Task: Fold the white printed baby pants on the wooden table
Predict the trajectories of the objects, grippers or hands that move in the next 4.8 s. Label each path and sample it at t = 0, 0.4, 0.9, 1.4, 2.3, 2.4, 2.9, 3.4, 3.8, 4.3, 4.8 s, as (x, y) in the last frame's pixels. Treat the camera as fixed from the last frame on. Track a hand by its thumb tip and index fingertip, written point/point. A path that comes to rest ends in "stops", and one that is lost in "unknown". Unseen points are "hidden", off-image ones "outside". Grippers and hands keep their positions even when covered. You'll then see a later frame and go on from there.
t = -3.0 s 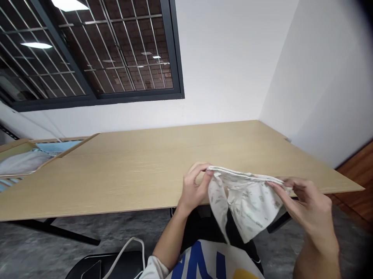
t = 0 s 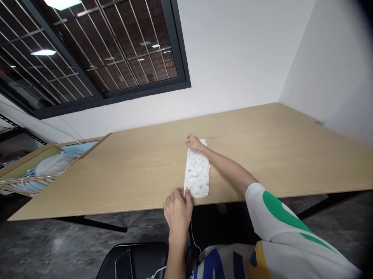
white printed baby pants: (197, 170) (196, 168) (197, 167) (198, 169) (198, 169) (198, 169) (202, 182) (202, 170) stops
left hand: (187, 191)/(184, 193) (208, 197)/(207, 191) (206, 198)/(205, 192) (207, 206)/(202, 194) (197, 205)/(198, 193) (194, 205)/(197, 194) (197, 215)/(202, 212) (207, 195)/(205, 185) (212, 193)/(206, 181) (213, 192)/(205, 184) (209, 191)/(204, 180)
right hand: (187, 143)/(186, 139) (202, 149)/(200, 150) (203, 152)/(201, 150) (188, 195)/(179, 187) (192, 155)/(189, 149) (194, 167)/(191, 164) (211, 213)/(209, 215) (199, 153)/(197, 153) (192, 166)/(187, 160) (193, 182)/(185, 176) (197, 160)/(191, 152)

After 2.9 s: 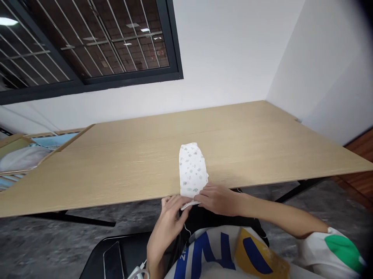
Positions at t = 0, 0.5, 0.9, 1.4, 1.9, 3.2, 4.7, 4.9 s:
white printed baby pants: (192, 172) (192, 161) (194, 159) (194, 159) (194, 159) (205, 168) (206, 167) (206, 163)
left hand: (187, 204)/(192, 200) (197, 186)/(195, 176) (202, 184)/(196, 173) (203, 183)/(195, 176) (199, 182)/(194, 172) (189, 174)/(188, 179) (199, 179)/(193, 163) (191, 174)/(193, 164)
right hand: (200, 202)/(199, 203) (190, 147)/(188, 147) (183, 159)/(178, 153) (183, 174)/(175, 169) (187, 153)/(182, 145) (210, 164)/(210, 166) (209, 175)/(201, 159) (210, 167)/(202, 160)

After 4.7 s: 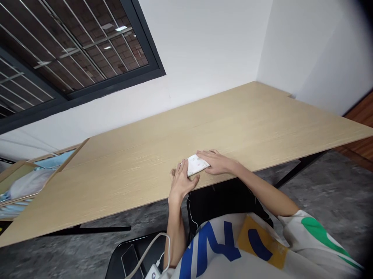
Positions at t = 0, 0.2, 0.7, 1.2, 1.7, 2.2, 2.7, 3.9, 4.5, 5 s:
white printed baby pants: (196, 164) (196, 161) (191, 158) (190, 158) (190, 158) (193, 162) (288, 201) (220, 186) (199, 156) (199, 151)
left hand: (196, 175)/(188, 160) (188, 171)/(188, 161) (190, 173)/(182, 166) (201, 177)/(198, 173) (199, 175)/(195, 167) (189, 168)/(187, 171) (277, 213)/(271, 199) (180, 151)/(181, 147) (178, 148)/(177, 138) (182, 145)/(178, 138)
right hand: (205, 169)/(196, 155) (205, 162)/(197, 155) (190, 145)/(189, 136) (185, 172)/(177, 165) (189, 158)/(184, 149) (197, 155)/(193, 151) (275, 171)/(281, 174) (254, 151)/(254, 150) (207, 133)/(204, 133) (203, 132)/(198, 129)

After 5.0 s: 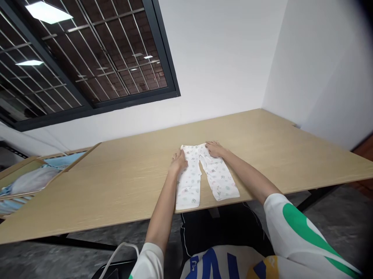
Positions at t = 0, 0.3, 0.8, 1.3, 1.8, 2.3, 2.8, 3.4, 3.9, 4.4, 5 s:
white printed baby pants: (204, 169) (204, 168) (201, 169) (189, 178) (187, 180) (186, 177) (186, 177) (186, 177) (188, 178) (188, 183) (192, 178)
left hand: (188, 161)/(185, 153) (232, 184)/(226, 184) (230, 190)/(229, 197) (185, 199)/(185, 211) (176, 205)/(176, 215) (201, 215)/(197, 204) (200, 215)/(197, 201) (196, 214)/(195, 201) (186, 212)/(192, 208) (178, 211)/(175, 207) (201, 202)/(196, 190)
right hand: (210, 150)/(204, 146) (211, 144)/(210, 141) (208, 142)/(208, 139) (190, 143)/(188, 137) (179, 148)/(180, 148) (173, 212)/(160, 204) (182, 183)/(175, 175) (184, 158)/(180, 151) (199, 216)/(197, 206) (193, 181)/(190, 180) (188, 162)/(186, 158)

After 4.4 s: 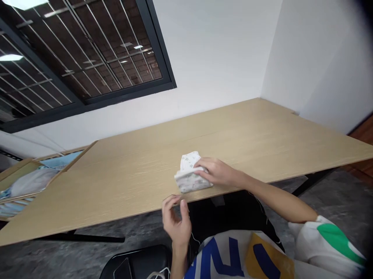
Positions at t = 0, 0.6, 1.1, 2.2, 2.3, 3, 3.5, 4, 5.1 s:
white printed baby pants: (192, 174) (194, 170) (192, 163) (196, 174) (199, 180) (198, 172) (198, 170) (200, 171) (197, 164)
left hand: (183, 201)/(180, 197) (204, 192)/(198, 181) (204, 192)/(199, 184) (196, 193)/(195, 191) (194, 195)/(195, 196) (203, 190)/(198, 180) (205, 182)/(195, 168) (195, 181)/(193, 168) (211, 185)/(205, 180)
right hand: (196, 172)/(193, 172) (189, 155)/(186, 151) (186, 184)/(178, 179) (209, 203)/(199, 186) (213, 198)/(203, 193) (204, 163)/(203, 160) (204, 179)/(198, 165) (209, 177)/(199, 165) (194, 178)/(185, 171)

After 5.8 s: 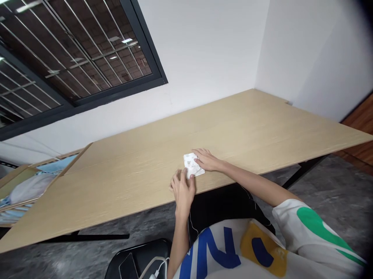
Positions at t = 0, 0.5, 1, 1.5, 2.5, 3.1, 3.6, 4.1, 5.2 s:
white printed baby pants: (194, 164) (208, 167) (297, 203) (291, 192) (257, 185) (204, 158) (201, 160) (198, 157) (190, 160)
left hand: (192, 176)/(187, 169) (210, 179)/(207, 172) (282, 225)/(285, 207) (299, 210)/(288, 190) (227, 167)/(232, 166) (164, 137)/(165, 138) (173, 145)/(177, 146) (181, 145)/(180, 143) (210, 175)/(211, 187)
right hand: (194, 159)/(190, 151) (210, 161)/(207, 158) (289, 179)/(289, 179) (283, 178)/(281, 175) (277, 173)/(276, 161) (230, 128)/(230, 125) (210, 135)/(205, 137) (204, 136)/(201, 136) (195, 127)/(195, 124)

